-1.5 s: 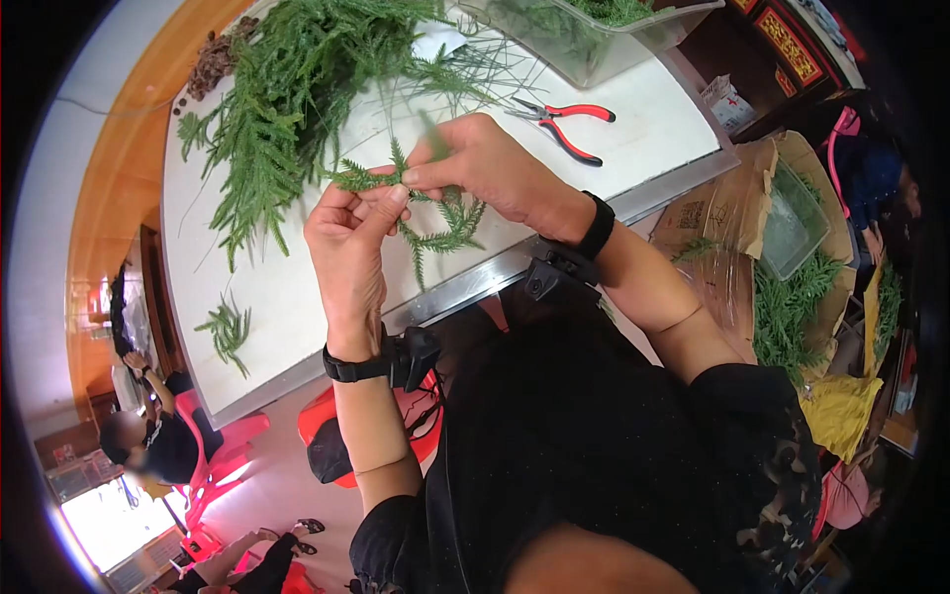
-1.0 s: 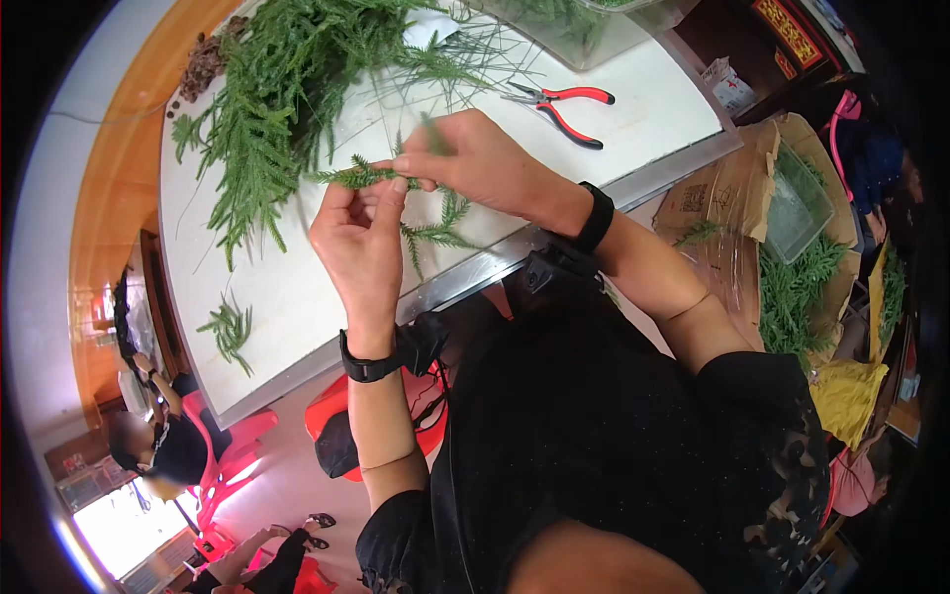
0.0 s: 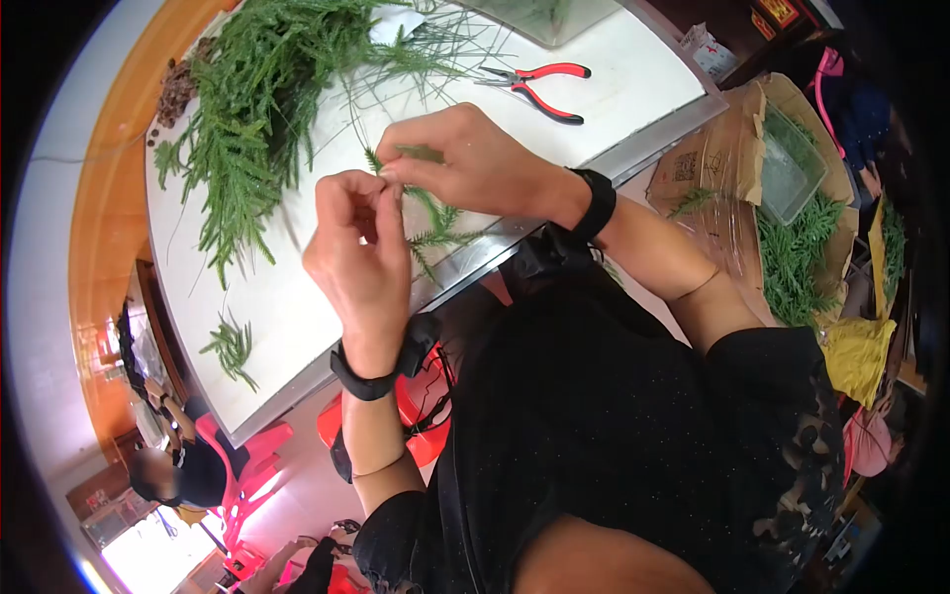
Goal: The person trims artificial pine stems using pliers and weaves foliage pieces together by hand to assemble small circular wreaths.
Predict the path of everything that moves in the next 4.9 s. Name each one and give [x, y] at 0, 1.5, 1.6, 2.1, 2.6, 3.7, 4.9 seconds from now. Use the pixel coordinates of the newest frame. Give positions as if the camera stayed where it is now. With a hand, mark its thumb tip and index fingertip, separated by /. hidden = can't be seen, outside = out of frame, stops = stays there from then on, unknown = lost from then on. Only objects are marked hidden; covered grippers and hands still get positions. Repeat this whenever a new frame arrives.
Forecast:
green artificial pine sprig: [425, 212] [388, 234] [385, 228] [409, 254] [414, 251] [389, 216] [374, 241]
left hand: [405, 189]/[377, 179] [352, 218]/[343, 211] [349, 218]/[338, 208] [372, 249]/[387, 229] [387, 233]/[370, 230] [364, 253]/[378, 212] [352, 222]/[338, 220]
right hand: [395, 183]/[402, 175] [376, 186]/[383, 205] [374, 180]/[381, 200] [398, 214]/[399, 217] [386, 203]/[384, 196] [404, 244]/[372, 248] [353, 201]/[392, 212]

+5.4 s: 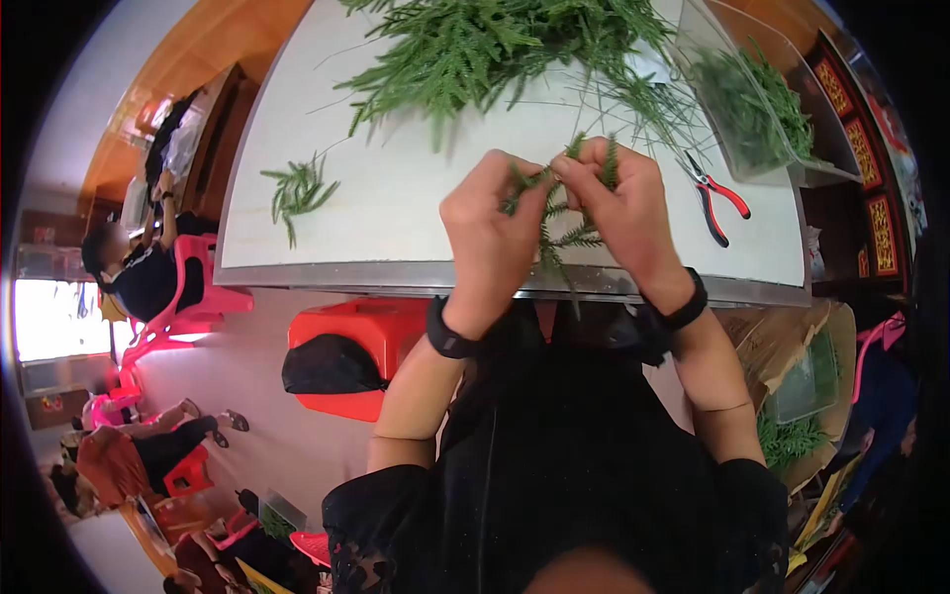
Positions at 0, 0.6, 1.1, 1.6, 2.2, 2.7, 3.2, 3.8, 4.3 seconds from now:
green artificial pine sprig: [561, 208] [432, 190] [290, 195] [302, 181] [293, 195] stops
green artificial pine sprig: hidden hidden hidden hidden hidden [615, 43] [627, 41] [603, 90] [561, 48]
left hand: [538, 182]/[527, 171] [407, 202]/[410, 199] [259, 214]/[263, 212] [306, 204]/[287, 190] [460, 113]/[455, 105] [597, 78]/[577, 62] [599, 78]/[593, 76] [563, 160]/[569, 148] [504, 186]/[524, 162]
right hand: [562, 165]/[568, 183] [421, 146]/[419, 147] [554, 112]/[547, 103] [633, 86]/[625, 79] [664, 87]/[666, 118] [681, 87]/[680, 116] [684, 87]/[681, 115] [620, 40]/[607, 41] [656, 26]/[667, 59]

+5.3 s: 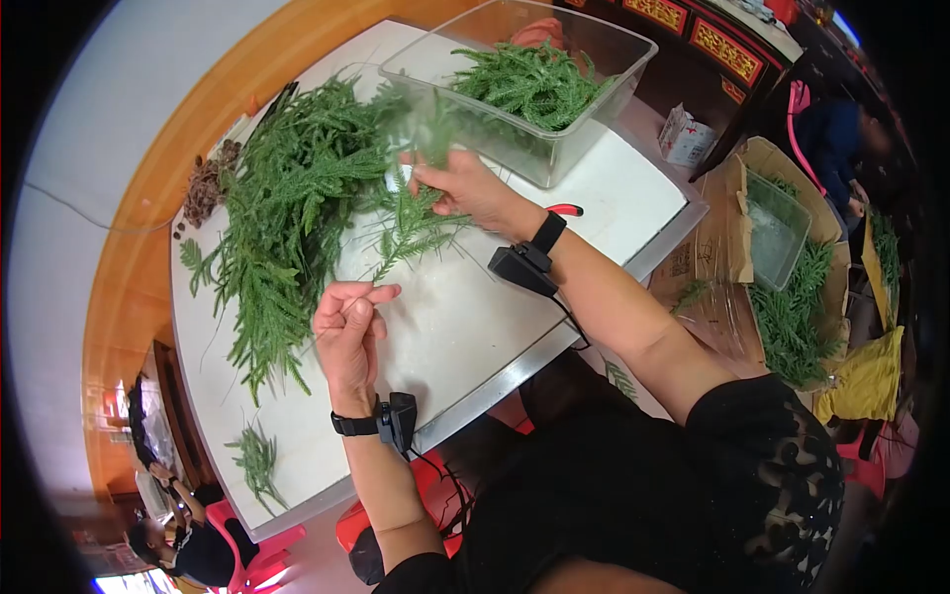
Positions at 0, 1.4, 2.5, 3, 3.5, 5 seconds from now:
green artificial pine sprig: [410, 223] [398, 243] hidden hidden hidden [384, 264]
left hand: [363, 301]/[366, 287] [390, 297]/[391, 292] unknown
right hand: [417, 167]/[406, 172] [402, 192]/[388, 189] unknown

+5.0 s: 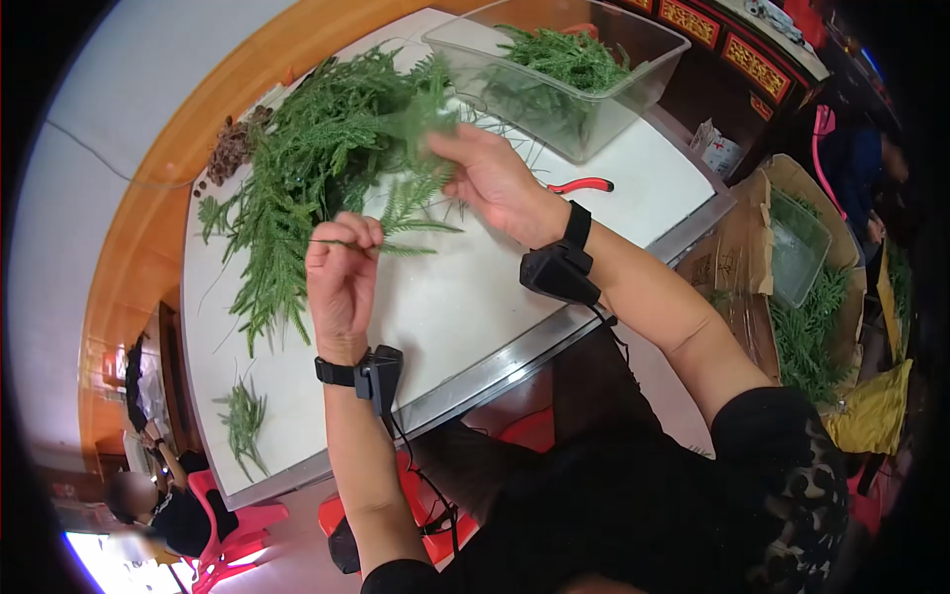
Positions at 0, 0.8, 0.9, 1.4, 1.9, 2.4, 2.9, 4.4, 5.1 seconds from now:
green artificial pine sprig: [411, 196] [425, 210] [430, 214] [415, 227] [409, 242] [408, 241] [411, 245] [424, 253] [438, 256]
left hand: [339, 247]/[349, 241] [344, 227]/[367, 209] [349, 227]/[370, 210] [365, 222]/[373, 198] [396, 228]/[389, 215] unknown
right hand: [433, 133]/[423, 143] [436, 144]/[432, 160] [435, 146]/[431, 162] [402, 185]/[402, 191] [403, 221]/[405, 227] [404, 213]/[406, 230] [408, 220]/[405, 223] [406, 215]/[411, 226] [415, 222]/[424, 228]

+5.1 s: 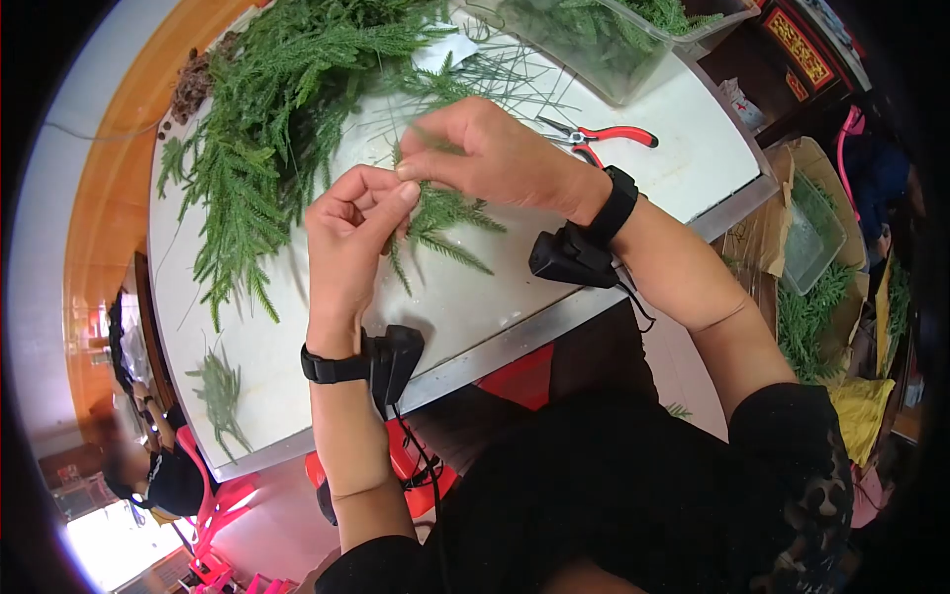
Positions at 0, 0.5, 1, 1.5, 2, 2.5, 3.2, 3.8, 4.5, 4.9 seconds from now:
green artificial pine sprig: [438, 217] [414, 213] [378, 200] [397, 197] [412, 220] [404, 205] [374, 203] [352, 201] [405, 204] [404, 211]
left hand: [408, 187]/[402, 191] [393, 186]/[402, 187] [364, 186]/[382, 170] [367, 176]/[371, 164] [371, 206]/[398, 198] [390, 193]/[380, 186] [360, 187]/[389, 186] [340, 175]/[364, 172] [379, 182]/[354, 172] [384, 178]/[366, 168]
right hand: [408, 172]/[420, 177] [423, 162]/[391, 158] [406, 158]/[377, 165] [394, 147]/[405, 170] [404, 173]/[397, 177] [397, 173]/[397, 163] [417, 202]/[384, 192] [380, 183]/[385, 182] [395, 142]/[415, 172] [396, 155]/[415, 172]

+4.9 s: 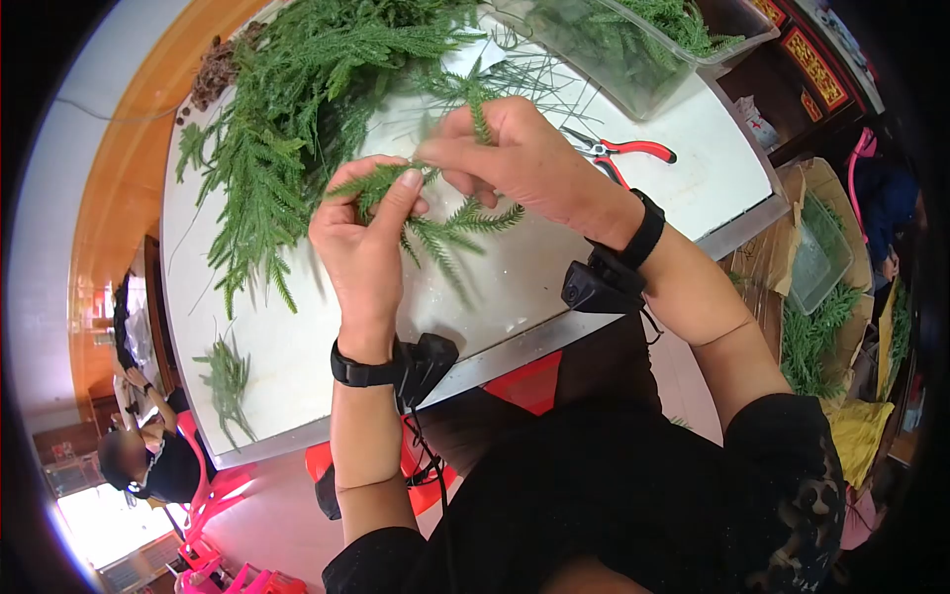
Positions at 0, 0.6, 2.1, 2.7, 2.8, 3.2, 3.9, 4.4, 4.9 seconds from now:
green artificial pine sprig: [442, 211] [435, 219] [222, 389] stops
green artificial pine sprig: hidden hidden hidden [379, 44] [373, 31] [406, 83] [498, 134] [497, 130] [455, 184]
left hand: [416, 178]/[398, 166] [414, 179]/[405, 178] [153, 347]/[146, 342] [272, 45]/[292, 51] [246, 46]/[268, 46] [296, 144]/[312, 118] [472, 240]/[468, 209] [448, 205]/[457, 178] [423, 160]/[421, 144]
right hand: [431, 156]/[447, 174] [427, 165]/[442, 174] [434, 147]/[454, 160] [427, 164]/[468, 166] [436, 145]/[471, 156] [501, 50]/[460, 76] [489, 66]/[469, 65] [481, 76]/[467, 77] [443, 140]/[430, 145]

